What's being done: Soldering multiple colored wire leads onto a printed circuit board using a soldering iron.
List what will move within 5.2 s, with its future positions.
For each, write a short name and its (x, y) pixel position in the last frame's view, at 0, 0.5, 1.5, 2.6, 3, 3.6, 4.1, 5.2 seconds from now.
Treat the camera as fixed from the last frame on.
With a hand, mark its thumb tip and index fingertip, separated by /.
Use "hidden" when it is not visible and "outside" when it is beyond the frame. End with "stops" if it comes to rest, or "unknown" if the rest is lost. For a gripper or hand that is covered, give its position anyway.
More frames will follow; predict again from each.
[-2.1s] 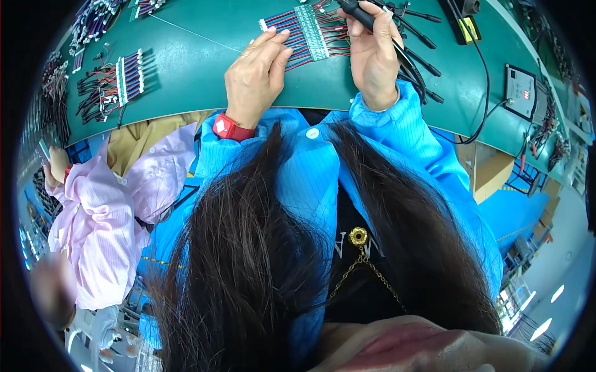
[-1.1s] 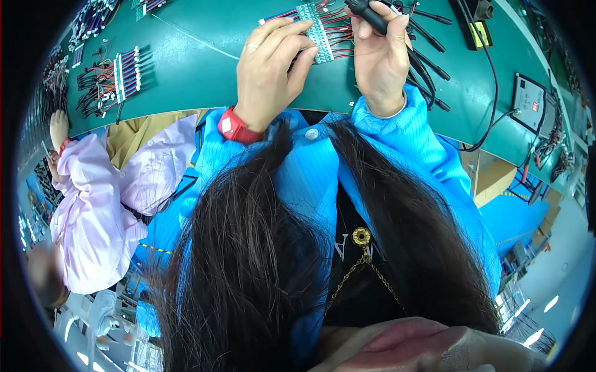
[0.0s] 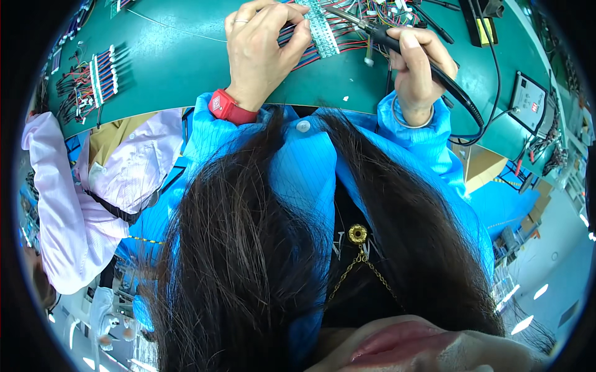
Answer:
black soldering iron: (395, 44) (404, 44) (511, 64) (513, 27) stops
circuit board with colored wire leads: (319, 29) (312, 31) (300, 32) (294, 23) (295, 25) (296, 25) hidden (297, 23)
thin silver solder wire: (181, 32) (175, 30) (163, 70) stops
left hand: (307, 26)/(303, 25) (291, 26)/(291, 25) (267, 40)/(264, 42) (298, 66)/(304, 51) stops
right hand: (404, 38)/(387, 30) (403, 53)/(398, 41) (523, 80)/(523, 55) (313, 55)/(286, 30) outside (365, 103)/(354, 78) (329, 65)/(311, 33) (332, 22)/outside

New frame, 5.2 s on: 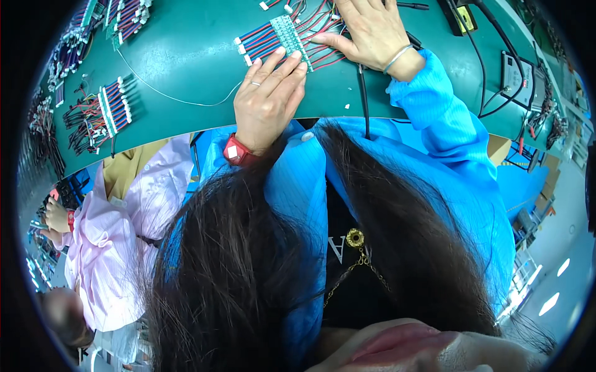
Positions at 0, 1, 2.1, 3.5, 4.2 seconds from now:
black soldering iron: (484, 11) (492, 23) (380, 57) (354, 41) (357, 45)
thin silver solder wire: (177, 100) (152, 97) (174, 77) (184, 75) (183, 75)
left hand: (298, 82)/(305, 66) (235, 79)/(233, 70) (275, 52)/(276, 53) (284, 44)/(281, 45) (283, 46)/(281, 42)
right hand: (323, 37)/outside (491, 8)/(481, 5) (385, 60)/(383, 46) (358, 45)/(355, 36) (361, 47)/(358, 39)

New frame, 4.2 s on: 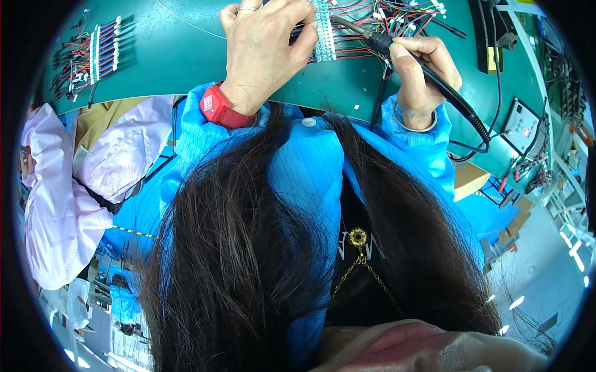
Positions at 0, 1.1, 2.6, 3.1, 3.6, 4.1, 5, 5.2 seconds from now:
black soldering iron: (395, 49) (390, 49) (388, 48) (387, 50) (387, 49) (388, 48) (379, 70) (387, 64)
thin silver solder wire: (191, 25) (195, 26) (198, 25) (201, 25) (201, 24) (201, 23) (239, 33) (231, 27)
left hand: (313, 24)/(313, 19) (308, 21)/(307, 18) (309, 26)/(303, 27) (307, 28)/(303, 30) unknown
right hand: (396, 53)/(396, 44) (388, 48)/(388, 39) (382, 46)/(384, 36) (381, 48)/(384, 41) unknown

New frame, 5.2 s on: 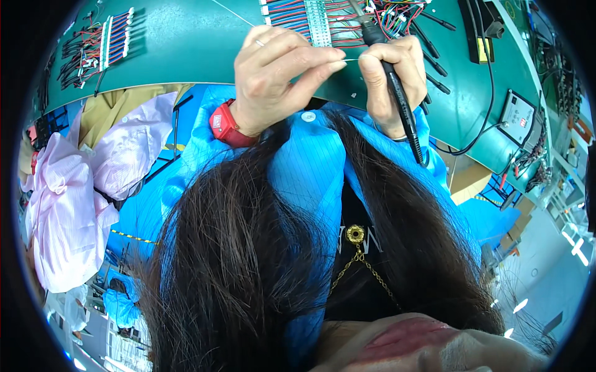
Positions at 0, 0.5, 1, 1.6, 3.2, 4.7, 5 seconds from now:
thin silver solder wire: (238, 16) (225, 6) (223, 9) (223, 10) (226, 12) hidden hidden
left hand: (330, 60)/(338, 56) (300, 22)/(299, 23) (299, 20)/(298, 20) (299, 21)/(296, 21) (307, 19)/(306, 19) stops
right hand: (356, 58)/(360, 52) (388, 52)/(386, 47) (381, 42)/(381, 39) (376, 40)/(378, 38) unknown

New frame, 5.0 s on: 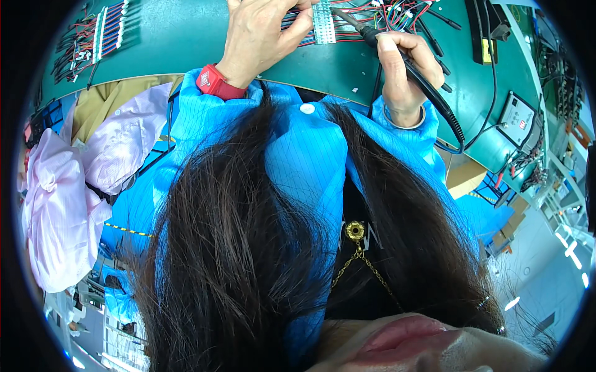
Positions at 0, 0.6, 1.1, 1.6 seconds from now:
black soldering iron: (384, 44) (409, 59) (391, 62) (397, 61)
thin silver solder wire: hidden (204, 13) (215, 24) (206, 13)
left hand: (308, 10)/(305, 10) (285, 26)/(282, 22) (332, 87)/(331, 86) (356, 76)/(356, 74)
right hand: (380, 42)/(380, 39) (408, 60)/(412, 57) (380, 75)/(380, 61) (376, 74)/(378, 70)

